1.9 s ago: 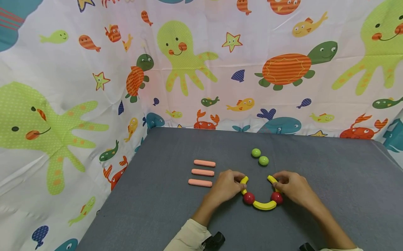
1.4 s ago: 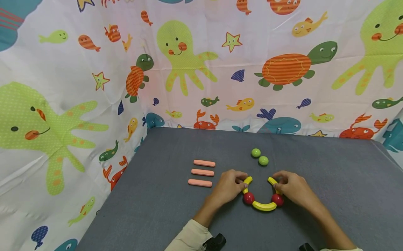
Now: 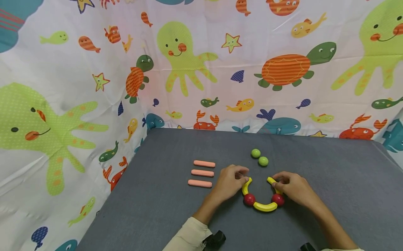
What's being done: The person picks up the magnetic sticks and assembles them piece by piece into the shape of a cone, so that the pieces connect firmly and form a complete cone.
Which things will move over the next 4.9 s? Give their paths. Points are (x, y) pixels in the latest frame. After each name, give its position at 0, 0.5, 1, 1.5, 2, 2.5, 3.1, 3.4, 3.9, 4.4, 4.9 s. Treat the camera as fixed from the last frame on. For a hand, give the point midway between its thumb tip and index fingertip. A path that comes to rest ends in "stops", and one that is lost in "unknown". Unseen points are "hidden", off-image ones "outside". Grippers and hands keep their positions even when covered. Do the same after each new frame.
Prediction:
green magnetic ball: (256, 153) (256, 153) (256, 153) (256, 153) (252, 154) (247, 152) (251, 160) (254, 165) (254, 173) (258, 176) (259, 176)
left hand: (250, 174) (251, 152) (255, 150) (258, 152) (255, 151) (250, 151) (253, 158) (256, 163) (256, 172) (260, 174) (262, 175)

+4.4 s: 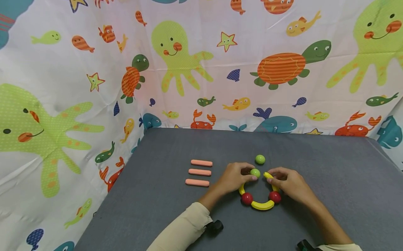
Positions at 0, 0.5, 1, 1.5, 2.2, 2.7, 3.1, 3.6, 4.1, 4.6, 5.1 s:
left hand: (257, 172) (259, 173) (259, 173) (251, 173) (248, 178) (249, 178) (250, 176) (251, 174) (252, 175) (240, 177) (218, 179)
right hand: (267, 177) (265, 177) (265, 177) (265, 178) (265, 178) (265, 179) (266, 178) (265, 178) (266, 179) (259, 174) (257, 174)

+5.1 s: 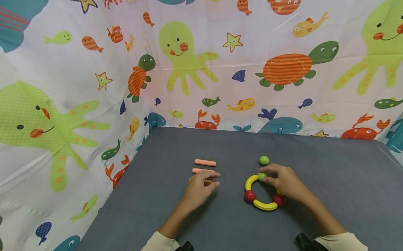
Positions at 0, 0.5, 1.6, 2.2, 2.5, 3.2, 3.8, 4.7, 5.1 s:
yellow curved magnetic sticks joined with red balls: (265, 206) (257, 201) (252, 182) (249, 179) (249, 179) (249, 178) (249, 179) (250, 181) (250, 178)
green magnetic ball: (262, 176) (274, 181) (283, 192) (279, 194) stops
pink magnetic stick: (201, 182) (201, 182) (206, 178) (218, 167) (229, 164) (250, 161) (260, 159) (262, 162) (263, 163)
left hand: (221, 179) (206, 176) (208, 177) (220, 171) (232, 168) (251, 165) (262, 163) (261, 166) (243, 168)
right hand: (261, 175) (270, 178) (280, 190) (277, 192) (277, 192) (276, 192) (276, 192) stops

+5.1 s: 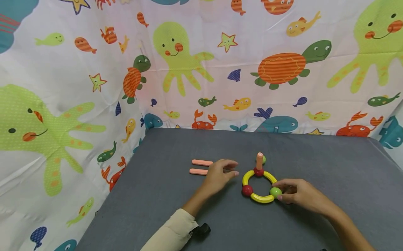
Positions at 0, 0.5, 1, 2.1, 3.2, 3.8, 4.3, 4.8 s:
yellow curved magnetic sticks joined with red balls: (247, 177) (256, 168) stops
green magnetic ball: (276, 192) (275, 192) (263, 193) (259, 191) stops
pink magnetic stick: (259, 162) (273, 158) stops
pink magnetic stick: (200, 172) (200, 172) (200, 172) (206, 169) (218, 162) (237, 158) (245, 158) (245, 160)
left hand: (239, 167) (211, 168) (199, 170) (204, 169) (221, 166) (240, 163) (247, 162) (247, 165)
right hand: (275, 192) (274, 191) (264, 192) (261, 191) stops

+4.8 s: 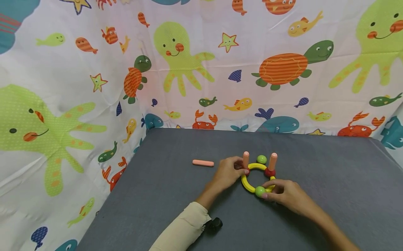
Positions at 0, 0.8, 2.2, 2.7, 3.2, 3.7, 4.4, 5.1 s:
yellow curved magnetic sticks joined with red balls: (258, 166) (257, 166) (265, 172) stops
green magnetic ball: (260, 192) (260, 192) (242, 184) (239, 179) stops
pink magnetic stick: (273, 162) (273, 161) (272, 177) (267, 179) stops
pink magnetic stick: (246, 160) (246, 160) (256, 155) (259, 156) stops
left hand: (248, 166) (248, 169) (255, 165) (258, 164) (254, 161) (238, 160) (223, 157) (210, 158)
right hand: (263, 190) (267, 170) (268, 187) (263, 188) stops

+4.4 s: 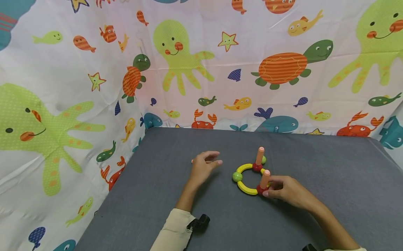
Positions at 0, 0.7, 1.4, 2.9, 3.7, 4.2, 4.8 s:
pink magnetic stick: (200, 162) (200, 162) (205, 164) (231, 160) (239, 165) stops
left hand: (222, 157) (209, 158) (206, 164) (234, 163) (242, 169) (242, 168) (243, 165)
right hand: (262, 189) (263, 190) (264, 190) (263, 190) (262, 190) (262, 188) (269, 170)

